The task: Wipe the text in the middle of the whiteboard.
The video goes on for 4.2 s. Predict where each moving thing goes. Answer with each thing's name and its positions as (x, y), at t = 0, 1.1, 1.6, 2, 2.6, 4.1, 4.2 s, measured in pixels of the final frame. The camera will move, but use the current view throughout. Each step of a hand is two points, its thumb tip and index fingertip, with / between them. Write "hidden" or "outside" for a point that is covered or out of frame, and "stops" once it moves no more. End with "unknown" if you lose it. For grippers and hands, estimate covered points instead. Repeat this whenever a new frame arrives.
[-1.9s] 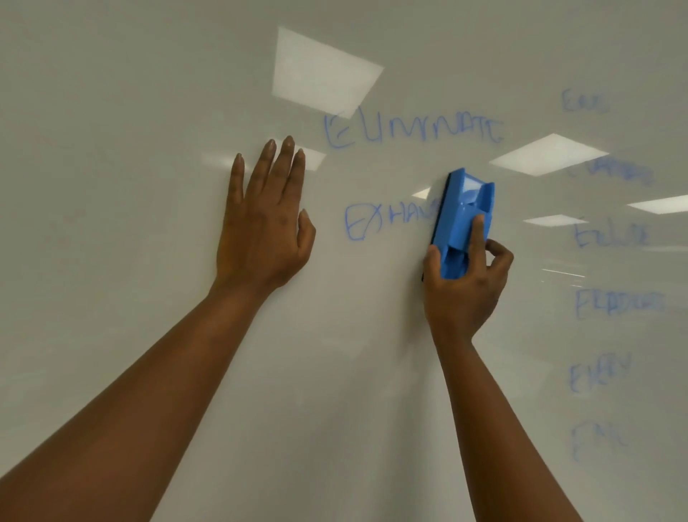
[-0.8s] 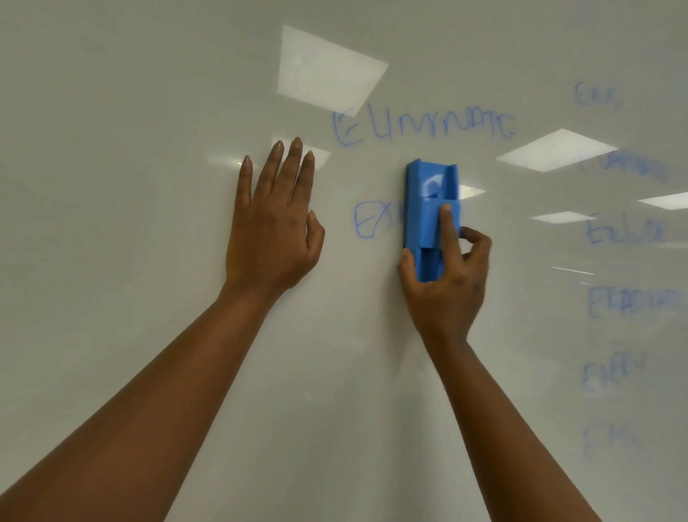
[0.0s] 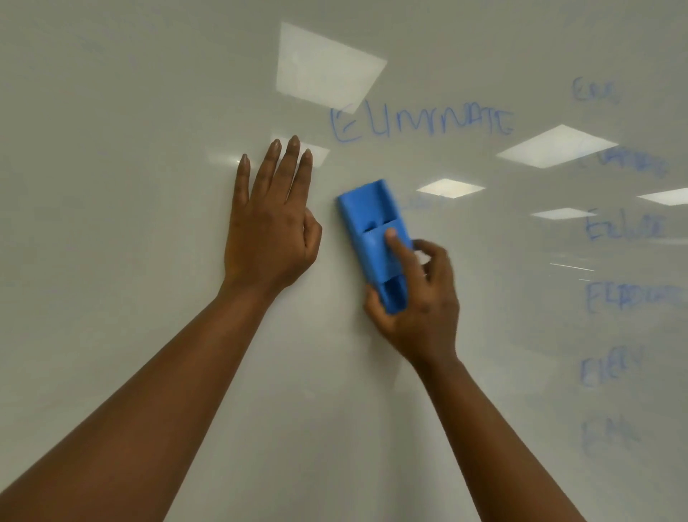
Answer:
blue whiteboard eraser: (378, 243) (458, 233) (394, 258) (362, 264) (372, 285) (518, 131) (495, 130)
left hand: (300, 207)/(300, 150) (298, 210)/(301, 153) (300, 212)/(301, 154) (301, 210)/(302, 154) (300, 214)/(302, 156) (291, 148)/(282, 90) (293, 148)/(284, 92)
right hand: (373, 283)/(394, 229) (430, 261)/(474, 222) (386, 294)/(410, 243) (347, 301)/(380, 249) (352, 320)/(383, 275) (493, 150)/(538, 113) (470, 153)/(514, 110)

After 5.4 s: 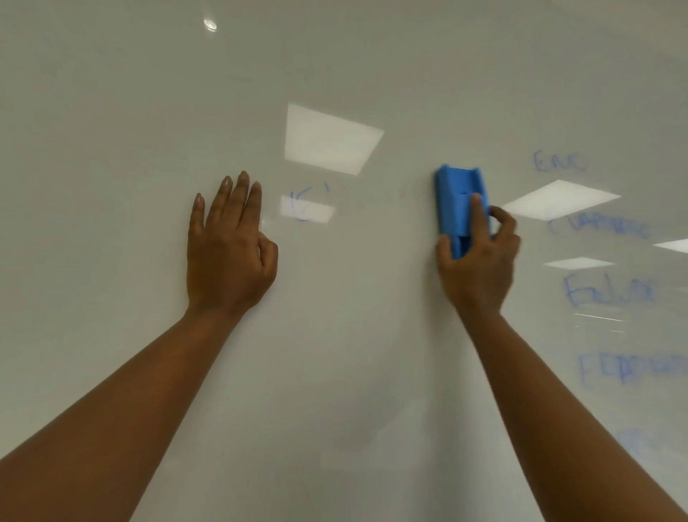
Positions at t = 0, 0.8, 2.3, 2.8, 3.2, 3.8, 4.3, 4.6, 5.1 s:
blue whiteboard eraser: (462, 211) (435, 211) (361, 196) (353, 204) (331, 230) (355, 225) (333, 230) (392, 214) (368, 244)
left hand: (254, 234)/(250, 184) (255, 234)/(250, 186) (255, 242)/(252, 196) (254, 241)/(253, 196) (253, 244)/(246, 189) (250, 246)/(242, 187) (247, 248)/(238, 190) (250, 250)/(239, 192) (253, 258)/(255, 211)
right hand: (446, 236)/(482, 193) (416, 235)/(452, 189) (360, 234)/(371, 180) (352, 241)/(363, 191) (340, 266)/(339, 215) (356, 263)/(362, 213) (341, 269)/(343, 218) (376, 245)/(405, 199) (374, 285)/(378, 234)

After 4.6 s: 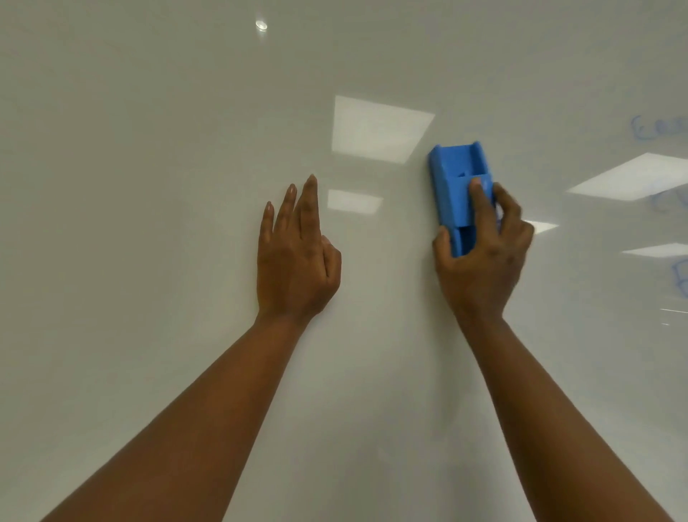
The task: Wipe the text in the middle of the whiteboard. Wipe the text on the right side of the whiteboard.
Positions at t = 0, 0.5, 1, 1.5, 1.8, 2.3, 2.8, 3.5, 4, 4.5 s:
blue whiteboard eraser: (463, 197) (436, 230) (584, 250) (590, 301) outside outside outside outside outside outside
left hand: (317, 239)/(305, 182) (321, 247)/(320, 200) (320, 256)/(316, 211) (439, 325)/(445, 268) (463, 370)/(470, 310) (474, 406)/(489, 351) (478, 407)/(491, 351) (611, 437)/(613, 379) (607, 438)/(618, 382) (611, 440)/(617, 383)
right hand: (444, 231)/(477, 180) (443, 273)/(448, 220) (561, 278)/(610, 235) (575, 325)/(625, 281) (684, 451)/outside outside outside outside outside outside

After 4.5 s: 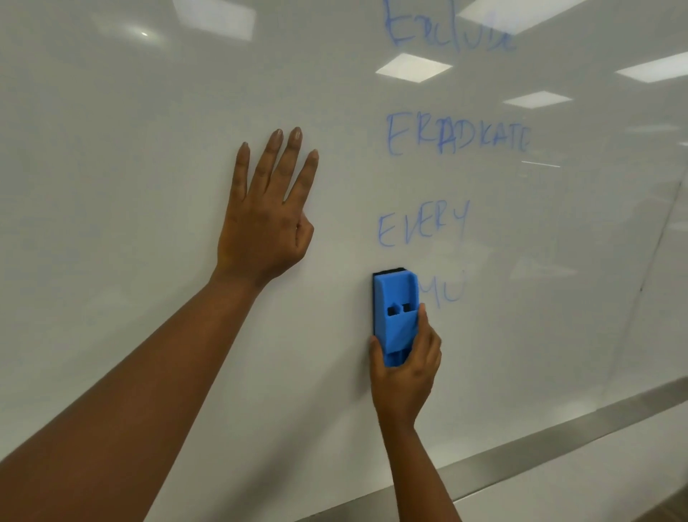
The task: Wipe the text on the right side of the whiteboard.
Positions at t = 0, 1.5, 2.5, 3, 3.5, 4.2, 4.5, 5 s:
blue whiteboard eraser: (394, 319) (456, 327) (463, 298) (458, 237) (461, 236) (437, 234) (447, 235) (437, 240)
left hand: (296, 202)/(308, 145) (293, 208)/(306, 151) (291, 212)/(305, 154) (291, 211)/(306, 155) (291, 213)/(304, 157) stops
right hand: (372, 335)/(422, 307) (432, 334)/(482, 335) (440, 309)/(485, 300) (433, 248)/(486, 237) (438, 250)/(488, 234) (412, 259)/(461, 229) (424, 257)/(474, 230) (411, 266)/(458, 232)

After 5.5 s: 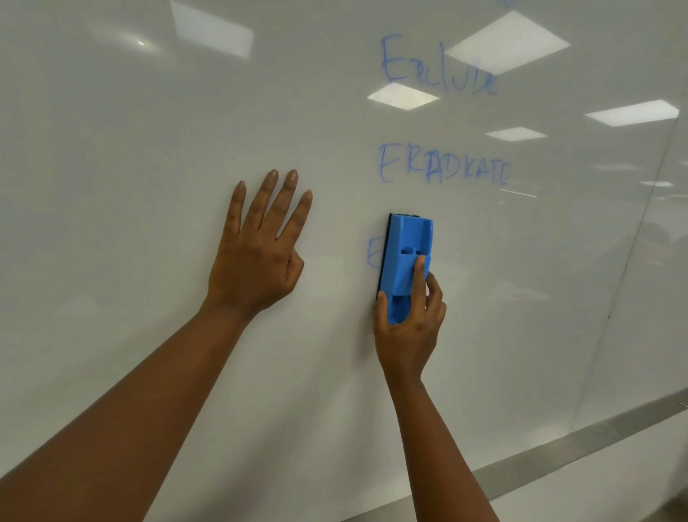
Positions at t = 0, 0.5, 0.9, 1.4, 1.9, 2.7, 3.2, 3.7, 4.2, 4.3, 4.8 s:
blue whiteboard eraser: (405, 267) (388, 258) (394, 258) (404, 271) (357, 292) (388, 257) (408, 257) (408, 257) (369, 208) (381, 198) (387, 204)
left hand: (285, 236)/(302, 184) (289, 238)/(301, 187) (287, 237)/(302, 186) (288, 239)/(302, 188) (286, 242)/(301, 190) (284, 247)/(301, 197) (302, 190)/(316, 139) (314, 144)/(329, 80) (320, 145)/(330, 78) stops
right hand: (380, 292)/(425, 258) (364, 285)/(406, 250) (367, 283)/(412, 247) (379, 295)/(423, 261) (348, 325)/(370, 280) (367, 285)/(406, 245) (381, 281)/(427, 248) (381, 280)/(429, 245) (353, 241)/(392, 196) (364, 232)/(403, 187) (364, 233)/(406, 195)

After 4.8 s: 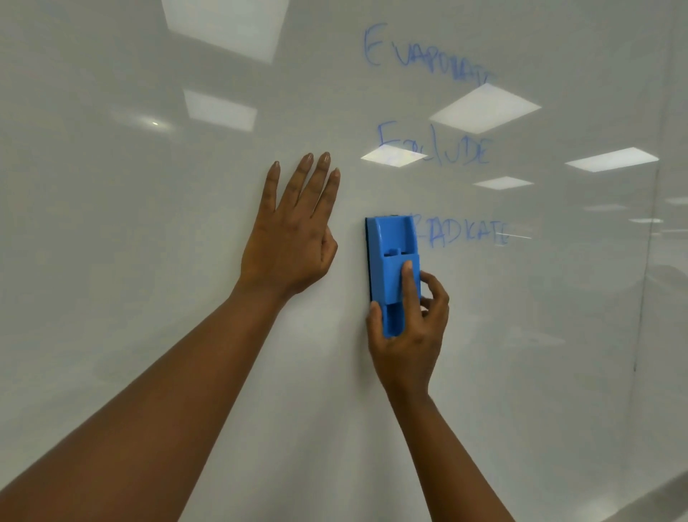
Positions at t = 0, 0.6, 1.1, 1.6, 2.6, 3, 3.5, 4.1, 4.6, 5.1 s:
blue whiteboard eraser: (392, 273) (381, 269) (396, 269) (395, 248) (466, 263) (449, 268) (444, 255) (451, 255) (451, 253) (487, 245)
left hand: (323, 221)/(331, 164) (326, 221)/(331, 166) (324, 223)/(330, 166) (324, 223)/(331, 167) (353, 207)/(359, 154) stops
right hand: (371, 303)/(410, 264) (358, 299)/(400, 258) (370, 296)/(415, 259) (375, 277)/(415, 238) (446, 289)/(486, 254) (427, 298)/(465, 260) (420, 283)/(462, 248) (428, 285)/(468, 248) (428, 280)/(471, 244) (470, 264)/(512, 236)

